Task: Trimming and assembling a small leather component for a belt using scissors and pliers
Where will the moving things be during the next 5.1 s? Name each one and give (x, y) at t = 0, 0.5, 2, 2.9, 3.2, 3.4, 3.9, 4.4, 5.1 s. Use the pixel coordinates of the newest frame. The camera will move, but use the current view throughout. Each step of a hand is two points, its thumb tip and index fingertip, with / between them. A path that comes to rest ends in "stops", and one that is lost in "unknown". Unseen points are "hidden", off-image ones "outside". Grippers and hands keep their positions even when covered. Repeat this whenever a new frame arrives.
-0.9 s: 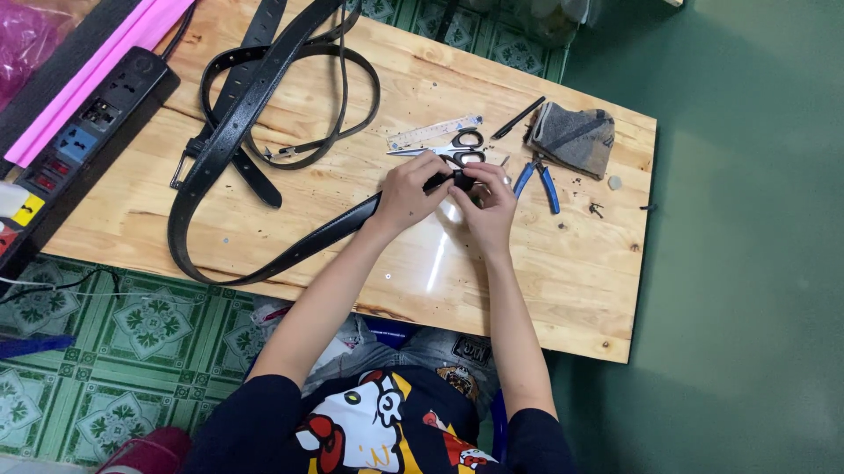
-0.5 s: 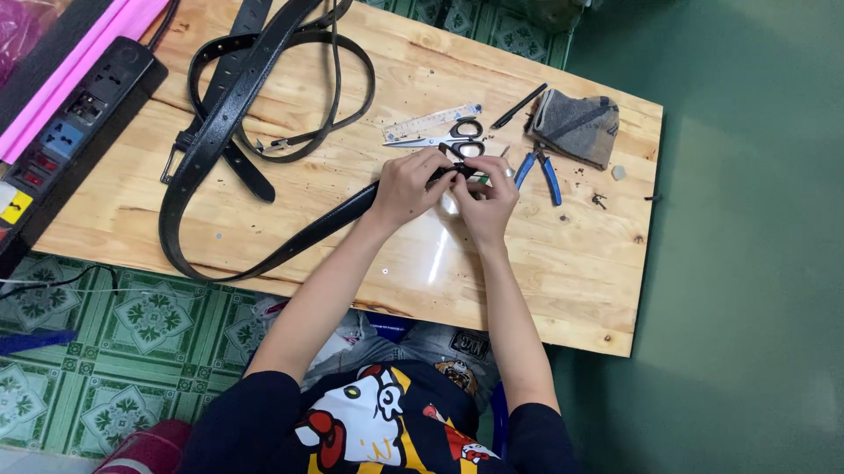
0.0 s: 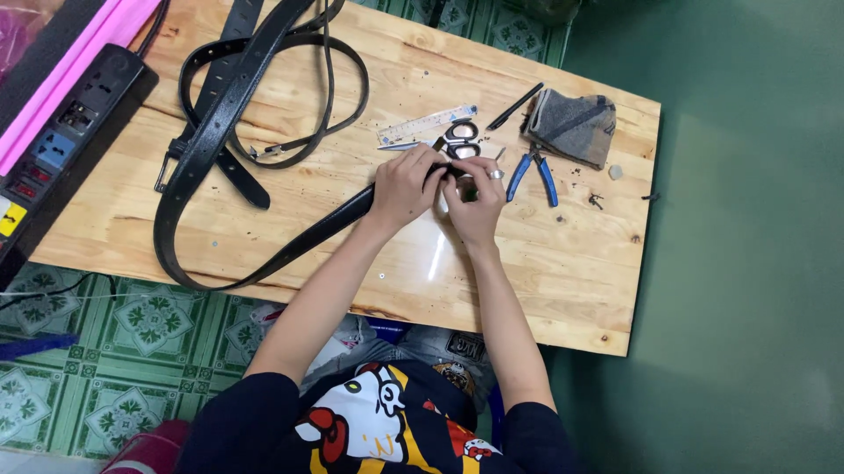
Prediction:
right hand: (453, 173)/(455, 162) (437, 173)/(447, 157) (435, 181)/(454, 164) (443, 176)/(453, 157) (443, 176)/(453, 157) (444, 176)/(453, 156) (446, 180)/(454, 160) stops

